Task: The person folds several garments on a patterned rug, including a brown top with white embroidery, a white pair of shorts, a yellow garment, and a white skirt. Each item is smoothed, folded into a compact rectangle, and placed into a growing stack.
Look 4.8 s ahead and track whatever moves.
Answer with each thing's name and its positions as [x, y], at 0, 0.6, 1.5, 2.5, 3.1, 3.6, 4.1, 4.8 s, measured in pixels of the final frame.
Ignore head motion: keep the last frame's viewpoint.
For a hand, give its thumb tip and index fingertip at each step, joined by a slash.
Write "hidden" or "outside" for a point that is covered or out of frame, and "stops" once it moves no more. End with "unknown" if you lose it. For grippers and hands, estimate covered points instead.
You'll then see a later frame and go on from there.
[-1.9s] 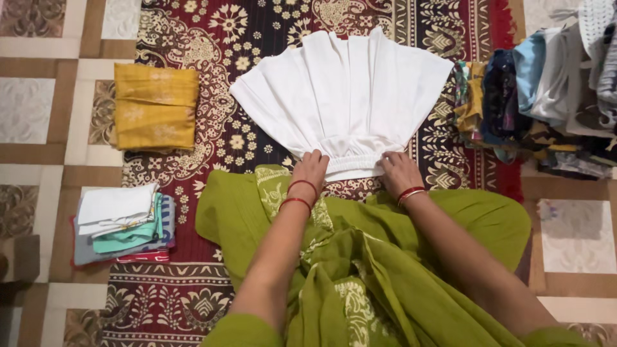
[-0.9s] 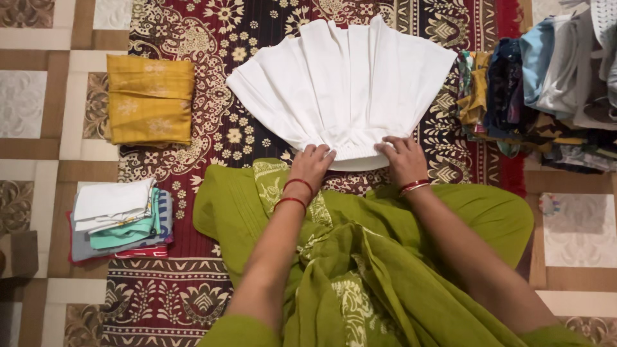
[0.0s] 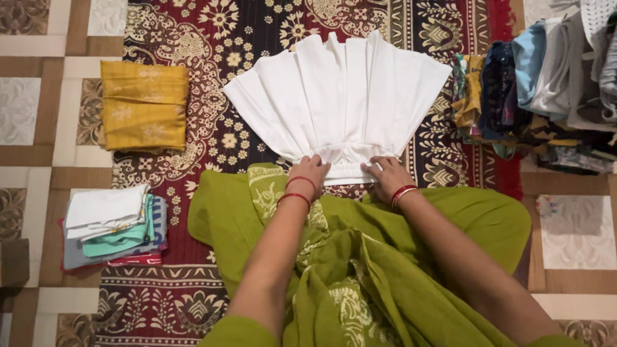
white pleated skirt: [339, 104] [339, 101] [340, 109] [333, 106] [310, 103] [313, 104] [312, 110] [324, 104]
left hand: [317, 183]/[329, 166] [314, 176]/[328, 160] [341, 168]/[334, 162] [388, 147]/[390, 118] [340, 148]/[325, 123] [349, 154]/[344, 126] [316, 129]/[310, 112] [253, 124]/[261, 126]
right hand: [379, 183]/[363, 166] [376, 179]/[362, 163] [375, 173]/[366, 164] [397, 111]/[415, 93] [320, 122]/[323, 93] [337, 114]/[351, 91] [334, 108]/[348, 93] [283, 152]/[275, 132]

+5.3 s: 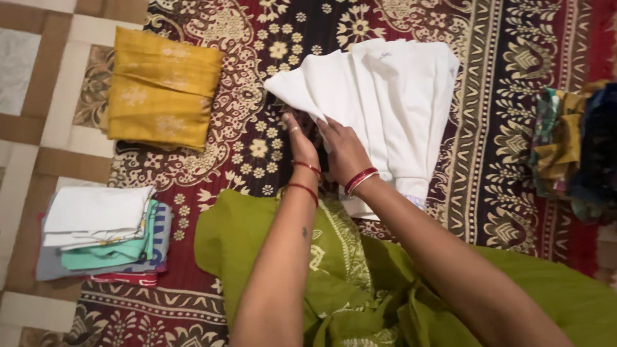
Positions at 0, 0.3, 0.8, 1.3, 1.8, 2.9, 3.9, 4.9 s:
white pleated skirt: [376, 118] [396, 113] [400, 116] [414, 127] [415, 130] [419, 145] [430, 152] [403, 151]
left hand: [285, 115]/[291, 106] [373, 72]/[386, 56] [410, 152]/[410, 123] [396, 206]/[387, 171] [397, 229]/[410, 192] [395, 221]/[411, 200] [387, 125]/[391, 128] [420, 156]/[424, 125]
right hand: [338, 152]/[320, 121] [401, 129]/[413, 93] [411, 152]/[413, 130] [409, 212]/[420, 186] [412, 221]/[415, 191] [433, 226]/[434, 199] [445, 190]/[443, 164] [425, 159]/[435, 131]

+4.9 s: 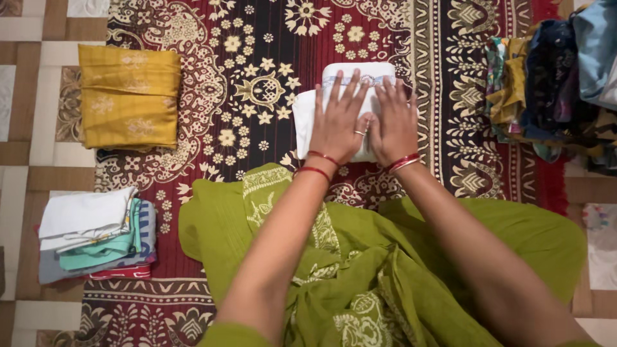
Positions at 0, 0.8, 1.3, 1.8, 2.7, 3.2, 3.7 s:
white pleated skirt: [351, 112] [354, 119] [354, 119] [354, 120] [358, 113] [346, 97] [154, 75]
left hand: [366, 113]/[364, 81] [364, 129]/[353, 101] [363, 128]/[352, 101] [363, 129]/[352, 101] [331, 113]/[295, 99] [312, 91]/[301, 65] [102, 66]/[75, 36]
right hand: [374, 116]/[379, 87] [365, 132]/[366, 103] [365, 132]/[365, 102] [364, 133]/[365, 104] [393, 117]/[414, 107] [381, 104]/[389, 83] [200, 79]/[202, 45]

